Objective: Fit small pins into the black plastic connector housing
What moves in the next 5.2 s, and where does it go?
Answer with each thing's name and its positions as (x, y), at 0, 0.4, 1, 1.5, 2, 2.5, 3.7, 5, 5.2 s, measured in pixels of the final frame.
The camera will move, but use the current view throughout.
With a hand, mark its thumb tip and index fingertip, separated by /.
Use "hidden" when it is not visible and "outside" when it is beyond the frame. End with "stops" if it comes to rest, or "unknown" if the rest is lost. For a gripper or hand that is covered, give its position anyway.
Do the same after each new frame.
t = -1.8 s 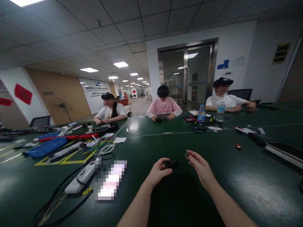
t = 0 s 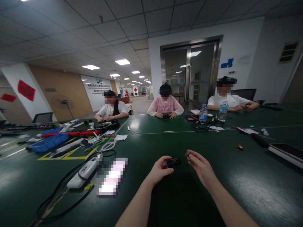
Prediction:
small metal pin insert: (187, 154) (175, 159) hidden hidden hidden hidden hidden hidden hidden
left hand: (174, 171)/(172, 159) (174, 171)/(172, 159) (175, 172)/(173, 162) (173, 166)/(171, 160) (173, 167)/(172, 160) (174, 166)/(172, 162) (175, 171)/(171, 156) (171, 166)/(171, 158) (172, 167)/(171, 158)
right hand: (189, 154)/(187, 150) (178, 164)/(175, 159) (179, 169)/(174, 166) (179, 161)/(174, 159) (177, 169)/(172, 162) (176, 172)/(171, 162) (178, 165)/(176, 157) stops

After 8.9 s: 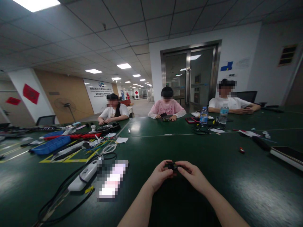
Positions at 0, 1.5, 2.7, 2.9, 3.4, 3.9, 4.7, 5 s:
small metal pin insert: hidden hidden hidden hidden (188, 156) (197, 153) (191, 154) (185, 157)
right hand: (178, 167)/(175, 163) (178, 172)/(174, 166) (178, 169)/(175, 164) (180, 165)/(178, 159) (190, 158)/(189, 152) (199, 154)/(197, 150) (194, 156)/(192, 152) (187, 159)/(186, 154)

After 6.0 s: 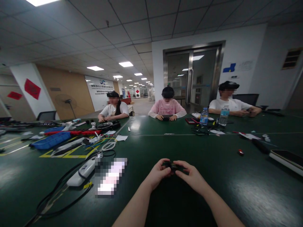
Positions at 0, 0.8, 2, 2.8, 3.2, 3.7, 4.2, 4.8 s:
black plastic connector housing: (170, 166) (173, 168) (170, 172) stops
left hand: (172, 170)/(169, 161) (172, 173)/(169, 160) (171, 179)/(170, 167) stops
right hand: (177, 172)/(173, 163) (180, 173)/(176, 163) (177, 177)/(172, 170) (176, 177)/(172, 170) stops

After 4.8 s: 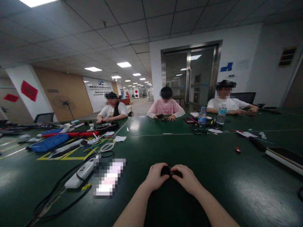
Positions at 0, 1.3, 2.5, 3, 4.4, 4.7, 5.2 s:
black plastic connector housing: (167, 171) (167, 167) (171, 165) (169, 167) stops
left hand: (168, 177)/(168, 166) (168, 173)/(167, 163) (170, 173)/(169, 160) (170, 174)/(169, 162) stops
right hand: (174, 176)/(170, 171) (194, 156)/(192, 151) (188, 156)/(187, 151) (176, 170)/(173, 164) (176, 172)/(171, 167) stops

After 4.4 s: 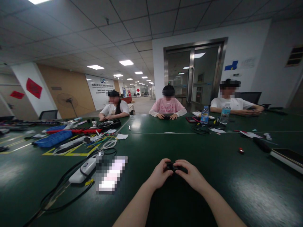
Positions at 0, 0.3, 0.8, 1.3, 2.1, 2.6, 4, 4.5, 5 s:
left hand: (171, 173)/(172, 162) (172, 174)/(171, 162) (172, 174)/(171, 161) (171, 173)/(171, 162) (172, 169)/(170, 160) (173, 171)/(170, 162) (154, 161)/(151, 155) (111, 167)/(117, 158) (111, 160)/(116, 148)

